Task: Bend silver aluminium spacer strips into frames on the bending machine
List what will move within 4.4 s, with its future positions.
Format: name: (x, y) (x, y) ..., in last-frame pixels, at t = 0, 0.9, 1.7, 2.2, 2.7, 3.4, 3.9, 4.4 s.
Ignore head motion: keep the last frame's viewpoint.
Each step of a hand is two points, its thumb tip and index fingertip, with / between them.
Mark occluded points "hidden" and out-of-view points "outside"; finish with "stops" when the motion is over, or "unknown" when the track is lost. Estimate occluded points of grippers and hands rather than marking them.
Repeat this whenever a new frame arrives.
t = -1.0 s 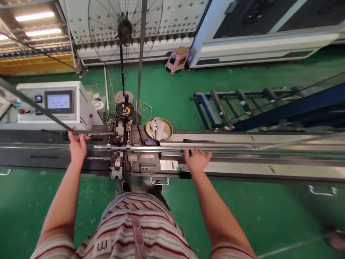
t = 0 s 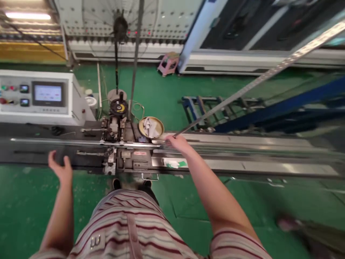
silver aluminium spacer frame: (181, 132) (102, 103) (238, 136) (258, 152) (198, 149) (140, 144) (201, 139) (228, 136)
left hand: (65, 157)/(50, 152) (54, 170)/(45, 166) (145, 136)/(118, 133) (196, 135)/(187, 121) (158, 137)/(149, 123) (83, 134)/(64, 123) unknown
right hand: (166, 138)/(163, 140) (87, 139)/(84, 142) (312, 123)/outside unknown

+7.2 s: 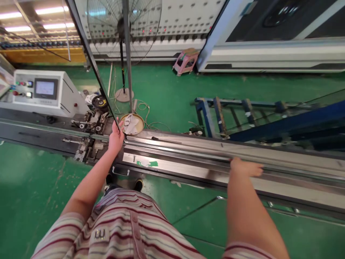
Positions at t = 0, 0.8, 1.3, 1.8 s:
silver aluminium spacer frame: (175, 151) (105, 137) (142, 139) (143, 127)
left hand: (124, 133)/(116, 119) (58, 121)/(53, 113) unknown
right hand: (237, 157)/(265, 166) (152, 144)/(159, 145) (167, 141)/(184, 142) (130, 133)/(128, 135)

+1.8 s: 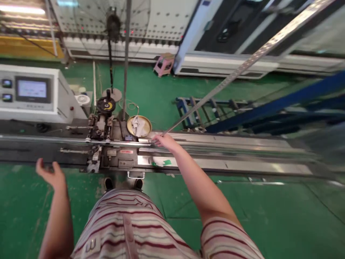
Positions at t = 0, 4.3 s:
silver aluminium spacer frame: (170, 129) (201, 126)
right hand: (154, 137)/(152, 140) (181, 135)/(176, 137)

